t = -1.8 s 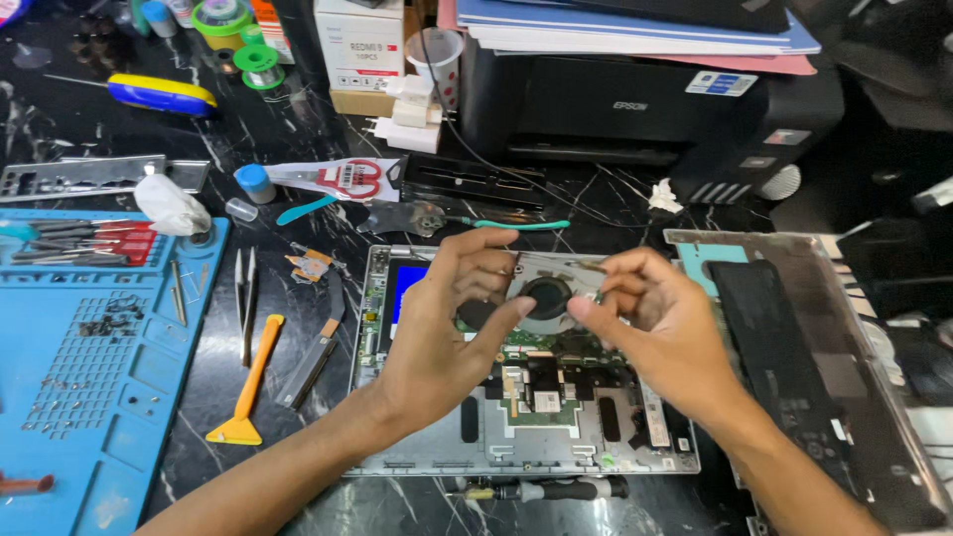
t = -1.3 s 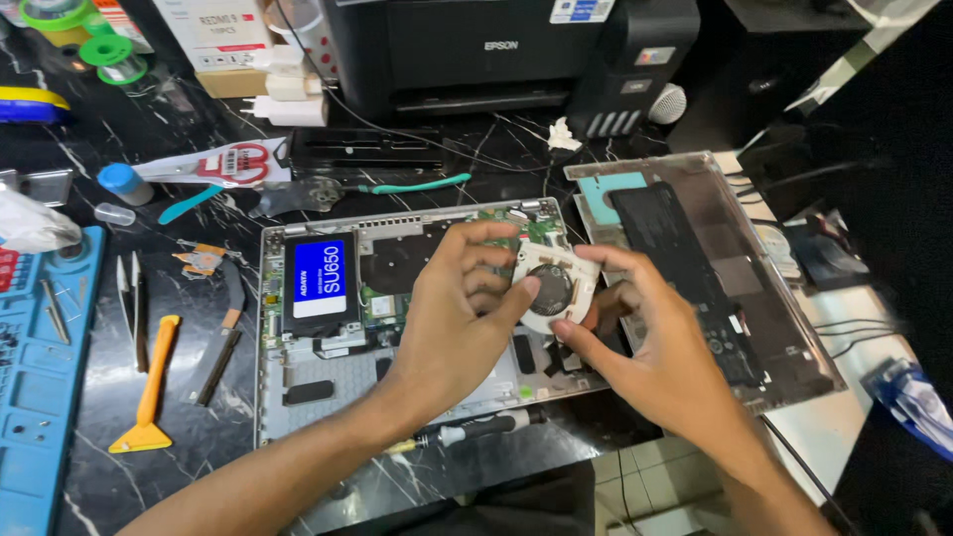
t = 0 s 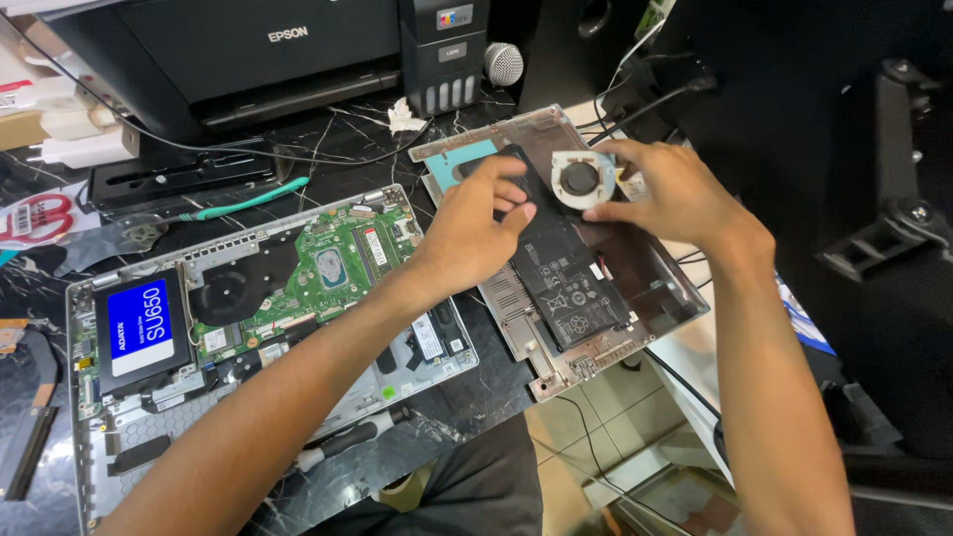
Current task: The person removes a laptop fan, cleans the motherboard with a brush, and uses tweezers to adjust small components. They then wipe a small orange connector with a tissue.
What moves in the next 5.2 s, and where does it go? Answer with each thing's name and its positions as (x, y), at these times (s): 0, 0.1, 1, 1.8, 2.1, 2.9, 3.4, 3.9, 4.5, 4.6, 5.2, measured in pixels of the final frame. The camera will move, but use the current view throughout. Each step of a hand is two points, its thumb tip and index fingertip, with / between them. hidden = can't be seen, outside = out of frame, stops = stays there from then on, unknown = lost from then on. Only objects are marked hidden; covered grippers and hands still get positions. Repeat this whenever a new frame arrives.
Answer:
open laptop with exposed motherboard: (268, 331) (268, 331) (268, 331) (268, 331) (268, 331) (267, 348) (249, 346) (228, 354) stops
left hand: (525, 208)/(517, 169) (524, 218)/(530, 193) (385, 235)/(346, 271) (116, 345)/(124, 306) (117, 349)/(104, 299) (151, 397)/(55, 292) (150, 381)/(72, 289) (28, 348)/(2, 298) outside outside outside
right hand: (585, 220)/(591, 154) (583, 211)/(587, 149) (430, 278)/(447, 281) (307, 368)/(305, 329) (306, 345)/(296, 310) (161, 368)/(119, 283) (135, 290)/(108, 277) (104, 308)/(81, 291) (11, 360)/outside outside outside

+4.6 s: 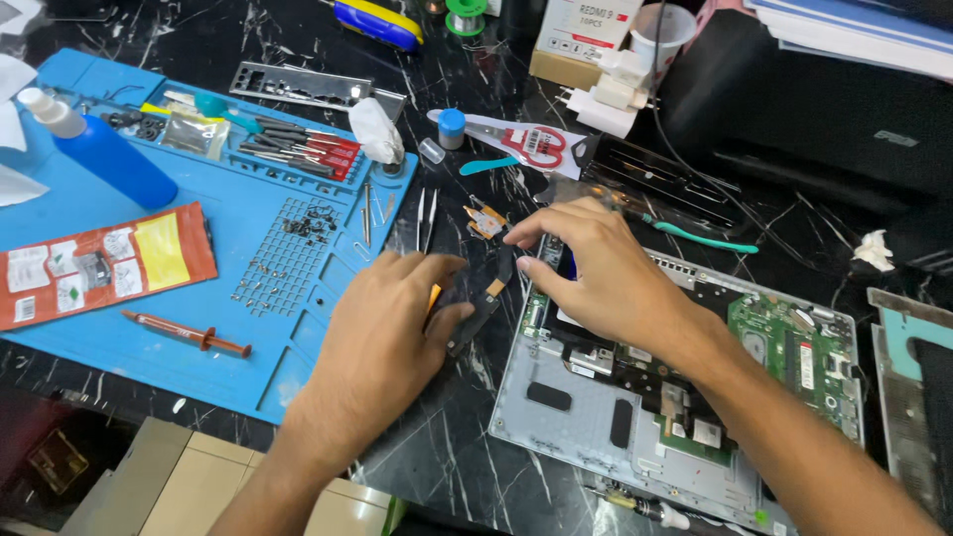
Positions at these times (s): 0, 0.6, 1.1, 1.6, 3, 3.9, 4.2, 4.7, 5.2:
teal and black toothbrush: (673, 229) (673, 229) (673, 229) (673, 229) (718, 325) (723, 320) (723, 319) (749, 325) (733, 342)
left hand: (467, 311)/(462, 270) (388, 293)/(388, 290) (346, 325)/(389, 297) (559, 361)/(581, 331) (603, 273)/(622, 231) (601, 310)/(630, 251) (609, 309)/(629, 249) (609, 309)/(632, 253) (616, 313)/(632, 258)
right hand: (518, 264)/(509, 245) (409, 297)/(383, 272) (470, 364)/(400, 300) (712, 289)/(706, 263) (732, 350)/(734, 345) (737, 344)/(746, 338) (734, 341)/(745, 340) (759, 348)/(771, 348) (740, 354)/(762, 357)

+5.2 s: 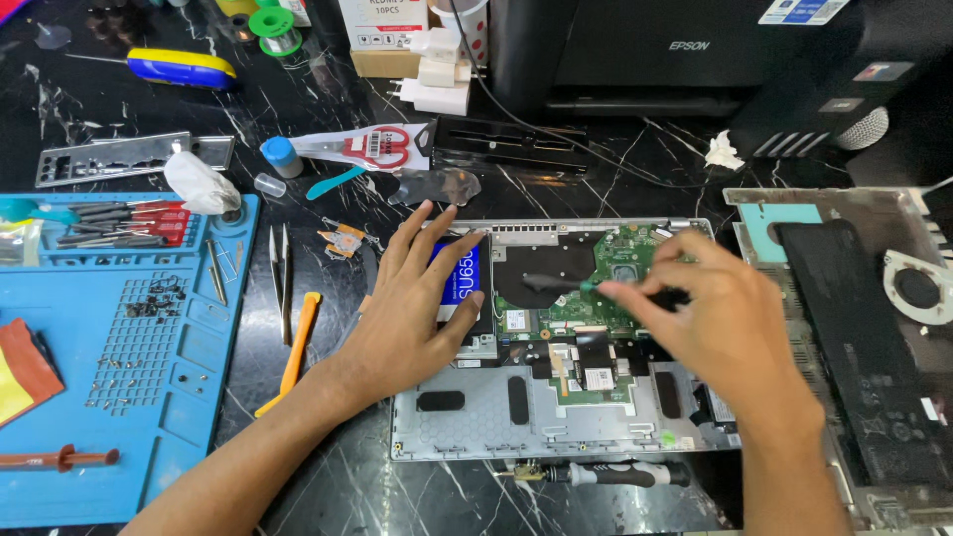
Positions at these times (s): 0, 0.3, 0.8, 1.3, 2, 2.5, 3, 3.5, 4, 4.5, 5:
teal and black toothbrush: (597, 287) (605, 286) (587, 296) (591, 286) (594, 259) (601, 260) (590, 273) (570, 288) (569, 293) (581, 277) (605, 269)
right hand: (607, 296)/(634, 291) (616, 294)/(647, 293) (593, 307)/(620, 295) (596, 295)/(622, 283) (596, 266)/(629, 273) (601, 267)/(636, 278) (596, 280)/(620, 282) (570, 296)/(602, 297) (573, 301)/(601, 305) (582, 285)/(607, 288) (608, 276)/(637, 275)

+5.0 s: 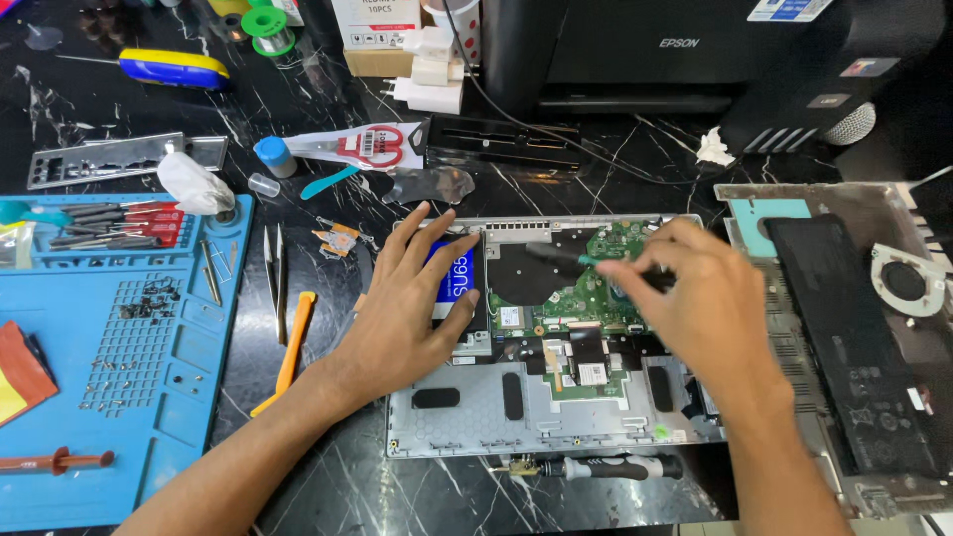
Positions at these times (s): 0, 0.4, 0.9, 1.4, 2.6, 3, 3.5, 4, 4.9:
teal and black toothbrush: (599, 264) (574, 285) (578, 290) (607, 275) (599, 270) (603, 259) (570, 264) (589, 259) (563, 264)
right hand: (602, 271)/(631, 269) (578, 296)/(604, 291) (586, 300)/(610, 300) (612, 285)/(639, 278) (599, 279)/(632, 279) (605, 268)/(642, 270) (579, 280)/(592, 273) (597, 275)/(614, 269) (572, 283)/(585, 277)

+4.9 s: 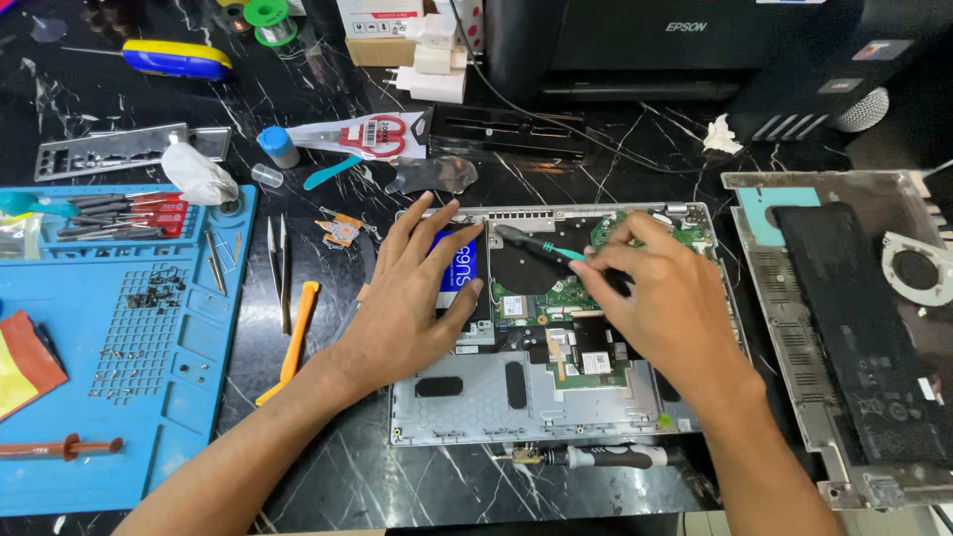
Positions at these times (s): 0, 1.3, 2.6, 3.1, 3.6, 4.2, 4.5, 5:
teal and black toothbrush: (566, 253) (568, 281) (595, 266) (610, 256) (574, 289) (583, 287) (600, 276) (624, 266)
left hand: (477, 283)/(477, 228) (476, 283)/(473, 221) (476, 284)/(464, 210) stops
right hand: (575, 272)/(589, 266) (583, 298)/(591, 293) (607, 291)/(619, 277) (622, 276)/(640, 269) (588, 309)/(594, 301) (598, 306)/(604, 297) (615, 296)/(625, 289) (632, 283)/(651, 282)

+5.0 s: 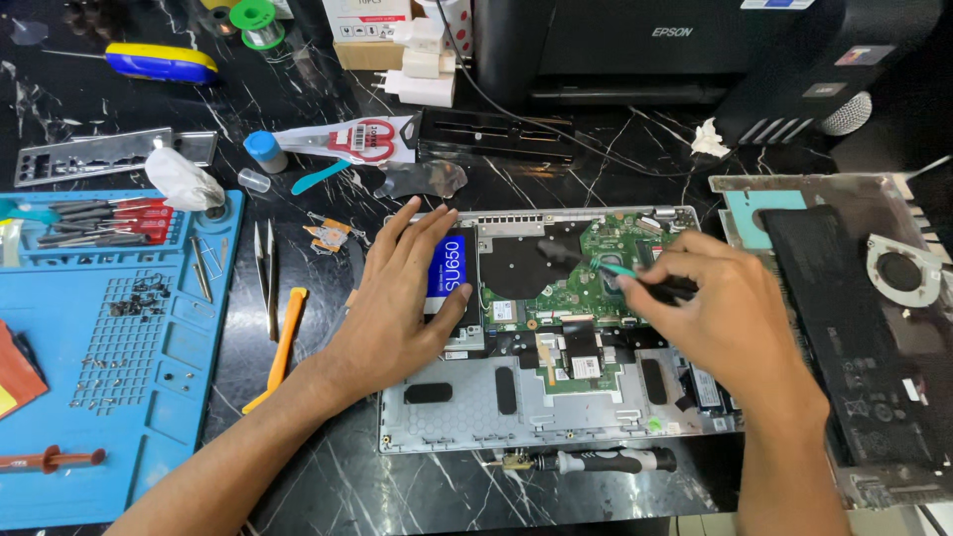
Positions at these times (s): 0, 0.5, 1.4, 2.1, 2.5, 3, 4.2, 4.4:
teal and black toothbrush: (614, 270) (617, 256) (627, 255) (599, 259) (586, 272) (585, 256) (592, 258) (576, 269)
right hand: (621, 286)/(641, 285) (626, 271)/(648, 266) (634, 269)/(656, 268) (607, 275)/(628, 273) (594, 289)/(614, 290) (596, 274)/(613, 274) (603, 277)/(625, 271) (590, 291)/(600, 276)

